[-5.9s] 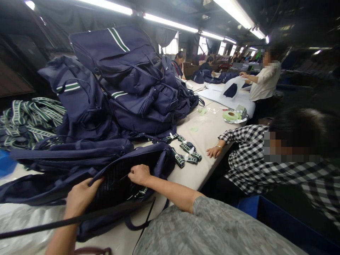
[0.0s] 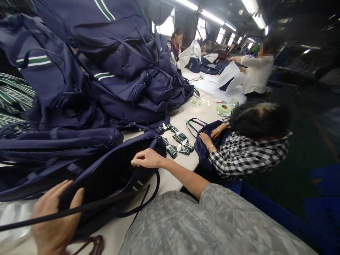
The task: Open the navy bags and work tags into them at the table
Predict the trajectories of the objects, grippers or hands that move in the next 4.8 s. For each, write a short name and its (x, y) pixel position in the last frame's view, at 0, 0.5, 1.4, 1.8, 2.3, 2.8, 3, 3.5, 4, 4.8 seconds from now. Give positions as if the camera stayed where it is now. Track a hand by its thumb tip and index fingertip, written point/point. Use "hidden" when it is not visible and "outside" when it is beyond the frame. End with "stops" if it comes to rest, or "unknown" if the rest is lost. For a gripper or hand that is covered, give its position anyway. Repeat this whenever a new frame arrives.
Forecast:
left hand: (86, 190)/(77, 181) (106, 177)/(101, 183) (120, 175)/(123, 172) (139, 182)/(141, 178) (131, 179)/(130, 177) (127, 174)/(124, 173) (127, 173)/(126, 173) (133, 185)/(130, 183) (127, 177)/(125, 173) (132, 174)/(128, 173)
right hand: (131, 163)/(132, 166) (143, 179)/(136, 176) (145, 182)/(147, 182) (143, 183)/(145, 177) (139, 180)/(144, 177) (141, 180)/(142, 176) (141, 180)/(142, 175) (141, 180)/(141, 175) (145, 180)/(145, 179) (138, 185)/(139, 188)

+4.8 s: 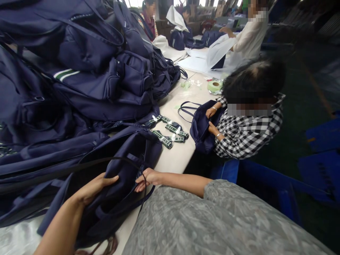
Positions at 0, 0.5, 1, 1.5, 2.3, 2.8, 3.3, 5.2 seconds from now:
navy duffel bag: (106, 184) (107, 185) (106, 185) (105, 185) (105, 185) (114, 168) (107, 184) (109, 183)
right hand: (136, 183)/(136, 186) (135, 180)/(135, 188) (136, 179)/(135, 186) (131, 178)/(131, 186) (132, 179)/(129, 185) (129, 179)/(128, 183) (130, 179)/(131, 184) (135, 183)/(134, 186)

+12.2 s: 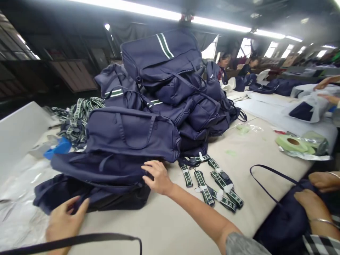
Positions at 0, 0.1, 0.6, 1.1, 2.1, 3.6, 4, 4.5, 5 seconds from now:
navy duffel bag: (104, 169) (102, 170) (98, 174) (96, 175) (118, 170) (123, 190) (121, 197) (120, 191) (114, 193)
navy duffel bag: (88, 194) (88, 194) (88, 194) (88, 194) (79, 216) (87, 231) (85, 225) stops
right hand: (144, 177)/(142, 165) (132, 189)/(132, 173) (128, 160)/(134, 163) (121, 153)/(134, 159) (153, 139)/(154, 145) (163, 169)/(167, 167) (157, 182)/(161, 182) (151, 174)/(156, 173) (153, 172)/(155, 171)

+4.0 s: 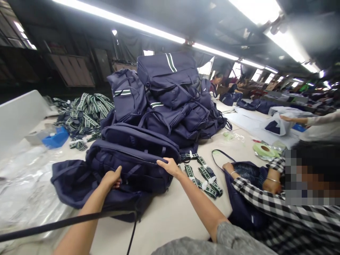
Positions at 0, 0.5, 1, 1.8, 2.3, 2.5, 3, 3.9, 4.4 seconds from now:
navy duffel bag: (130, 167) (129, 164) (126, 163) (124, 162) (126, 164) (126, 164) (126, 164) (126, 164) (140, 167)
navy duffel bag: (96, 191) (96, 191) (96, 191) (96, 191) (91, 196) (92, 196) (98, 197) (94, 192) (102, 188)
left hand: (122, 168)/(121, 176) (121, 178)/(118, 180) (122, 179)/(117, 182) (121, 175)/(120, 177) (106, 208)/(110, 200) (106, 207)/(109, 203) (86, 214)/(81, 214) (95, 205)/(84, 202) (122, 193)/(110, 191)
right hand: (156, 162)/(159, 165) (151, 158)/(154, 159) (153, 156)/(154, 156) (124, 179)/(125, 173) (108, 202)/(107, 195) (106, 197)/(113, 195) (133, 172)/(134, 175) (130, 180)/(131, 179) (167, 197)/(174, 182)

